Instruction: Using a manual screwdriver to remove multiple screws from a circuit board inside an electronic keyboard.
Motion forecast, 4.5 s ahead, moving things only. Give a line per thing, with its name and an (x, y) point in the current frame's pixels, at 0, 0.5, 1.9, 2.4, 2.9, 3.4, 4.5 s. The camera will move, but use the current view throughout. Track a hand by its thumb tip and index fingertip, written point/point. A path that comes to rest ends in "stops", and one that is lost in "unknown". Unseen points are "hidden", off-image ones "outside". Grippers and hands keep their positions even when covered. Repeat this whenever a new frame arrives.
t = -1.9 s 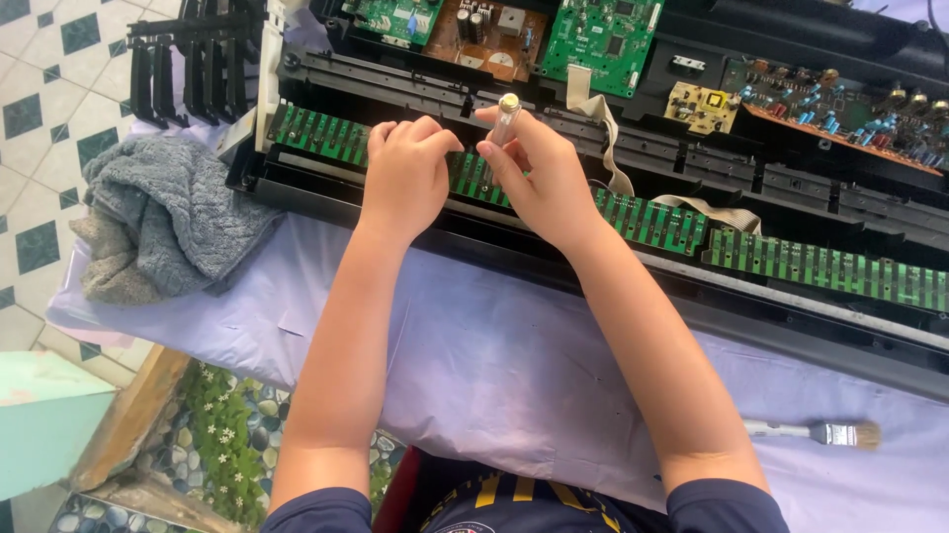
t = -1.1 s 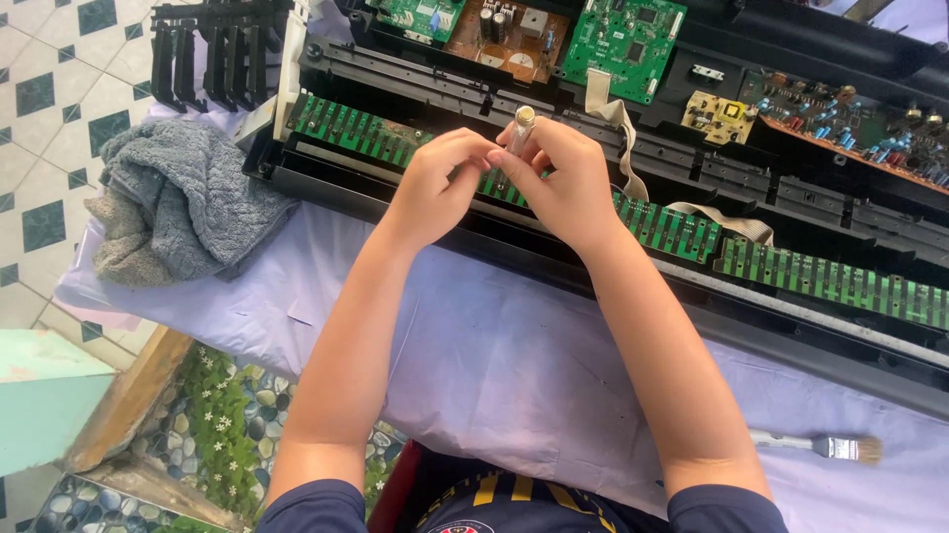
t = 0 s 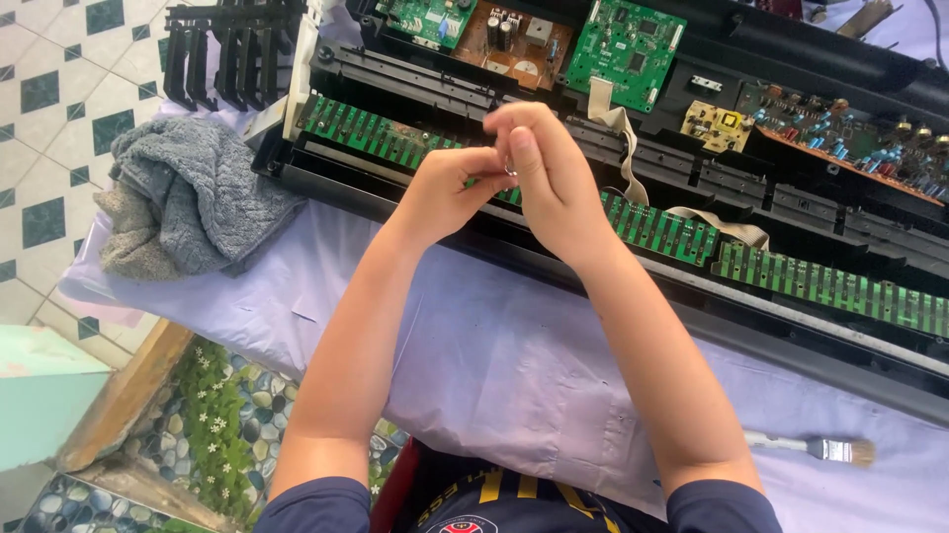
left hand: (512, 178)/(507, 185) (508, 177)/(511, 180) (484, 179)/(489, 192) (504, 179)/(487, 190) (507, 173)/(514, 179) (502, 179)/(494, 186) (503, 175)/(511, 184)
right hand: (519, 131)/(487, 128) (520, 78)/(524, 147) (500, 111)/(494, 131) (474, 91)/(505, 166) (517, 70)/(498, 97) (493, 93)/(493, 107) (485, 79)/(485, 133)

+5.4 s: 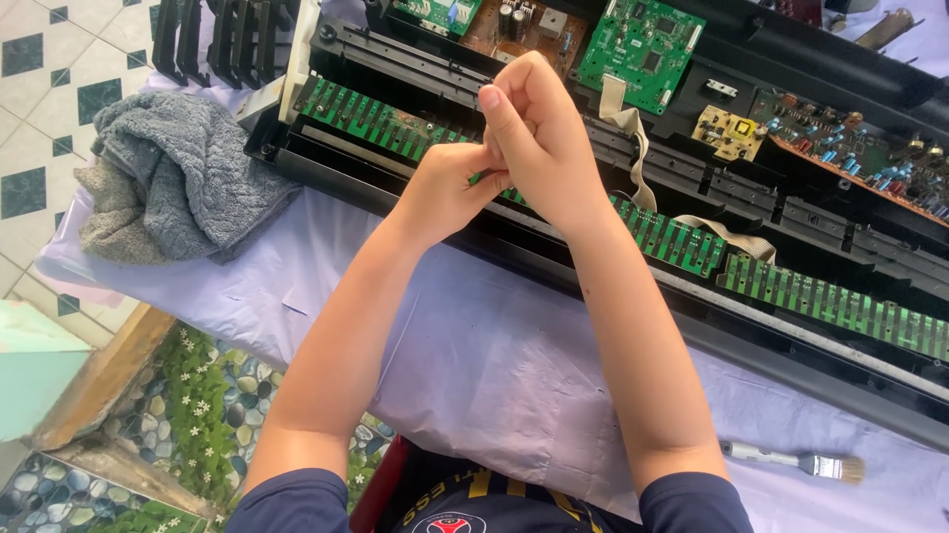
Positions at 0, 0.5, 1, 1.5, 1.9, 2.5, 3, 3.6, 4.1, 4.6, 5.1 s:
clear-handled screwdriver: hidden (528, 131) (529, 130) (522, 140) (515, 149) (506, 161) (505, 166) hidden hidden hidden hidden
left hand: (506, 173)/(506, 188) (511, 175)/(519, 181) (511, 173)/(515, 185) (498, 183)/(507, 187) (506, 177)/(503, 184) (515, 177)/(520, 170) (514, 177)/(520, 173) (516, 176)/(516, 182) (520, 180)/(519, 183) stops
right hand: (487, 91)/(499, 113) (486, 103)/(486, 135) (487, 96)/(510, 148) (507, 87)/(528, 154) (484, 95)/(506, 151) (498, 88)/(502, 146) (498, 91)/(505, 152) (493, 105)/(517, 160) (497, 102)/(517, 163) (500, 99)/(522, 163) (507, 86)/(518, 142)

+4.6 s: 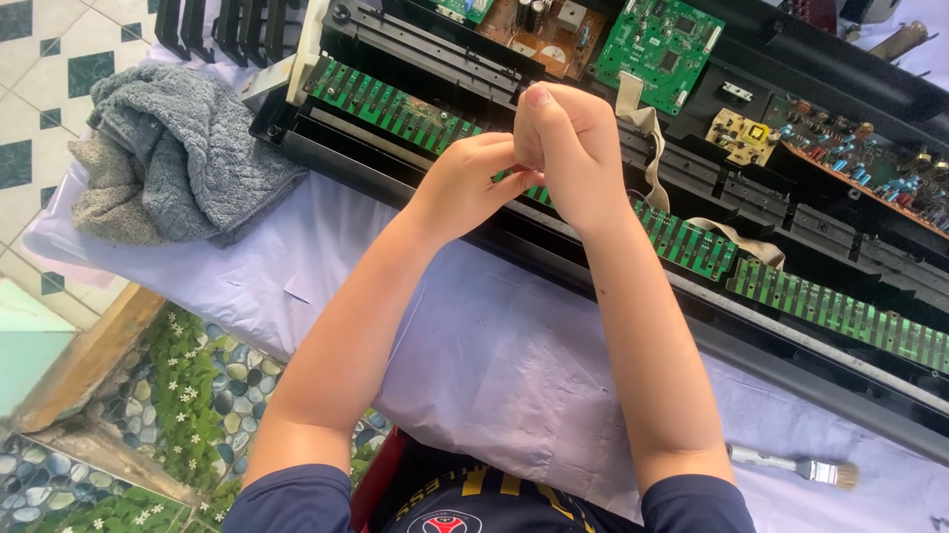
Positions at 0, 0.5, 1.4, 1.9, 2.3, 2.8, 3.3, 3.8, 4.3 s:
clear-handled screwdriver: hidden hidden (557, 120) hidden hidden hidden (538, 163) (559, 66) hidden
left hand: (539, 175)/(538, 178) (536, 173)/(545, 180) (512, 172)/(523, 175) (529, 172)/(525, 181) (536, 170)/(546, 173) (535, 170)/(528, 181) (537, 170)/(532, 176) (519, 176)/(519, 182) (528, 169)/(524, 181)
right hand: (533, 89)/(549, 156) (540, 75)/(546, 134) (543, 75)/(540, 114) (559, 82)/(546, 149) (540, 89)/(532, 147) (535, 88)/(514, 102) (566, 68)/(542, 121) (559, 79)/(553, 142) (519, 94)/(518, 136)

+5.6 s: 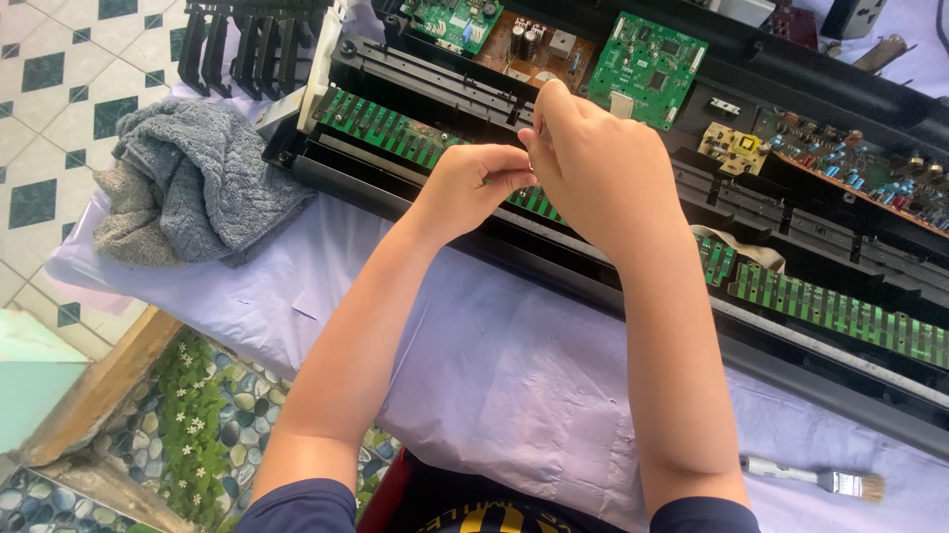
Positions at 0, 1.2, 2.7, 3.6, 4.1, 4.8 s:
clear-handled screwdriver: (534, 160) (544, 142) hidden hidden (537, 161) (544, 154)
left hand: (531, 176)/(541, 177) (531, 177)/(541, 185) (522, 180)/(518, 183) (524, 184)/(534, 183) (533, 179)/(543, 177) (533, 177)/(551, 185)
right hand: (535, 129)/(564, 138) (534, 141)/(553, 133) (527, 141)/(543, 144) (533, 145)/(546, 145) (555, 149)/(549, 149) (533, 137)/(550, 120)

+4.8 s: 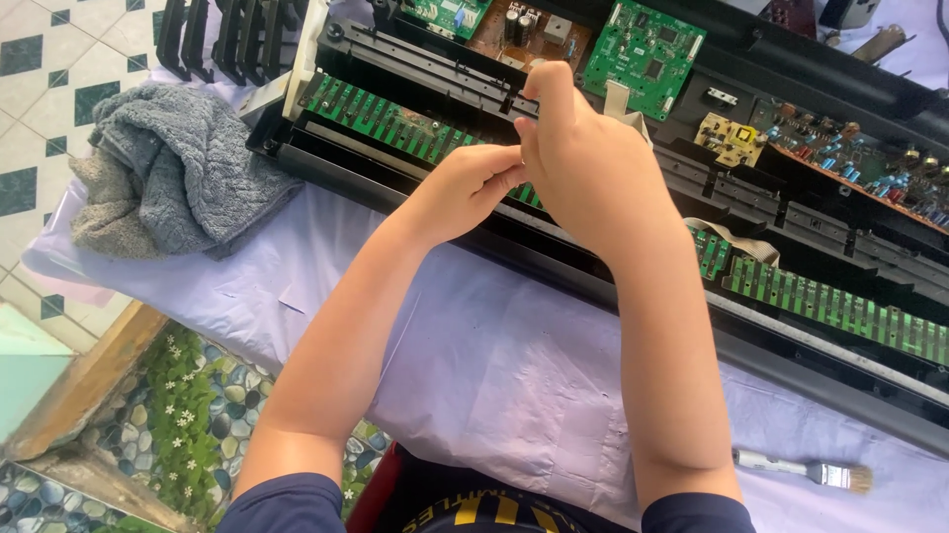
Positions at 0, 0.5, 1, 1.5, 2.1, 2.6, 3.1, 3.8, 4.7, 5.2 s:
clear-handled screwdriver: (537, 144) (543, 139) (472, 81) (429, 71) (430, 69) (433, 67) stops
left hand: (526, 167)/(545, 175) (536, 178)/(514, 186) (504, 129)/(504, 134) (470, 102)/(477, 110) stops
right hand: (526, 126)/(544, 108) (515, 127)/(547, 113) (517, 146)/(544, 129) (516, 177)/(527, 209) (530, 190)/(527, 195) (541, 205)/(527, 195) (544, 201)/(532, 203) (518, 182)/(530, 186) (528, 189)/(525, 191) (527, 186)/(527, 184)

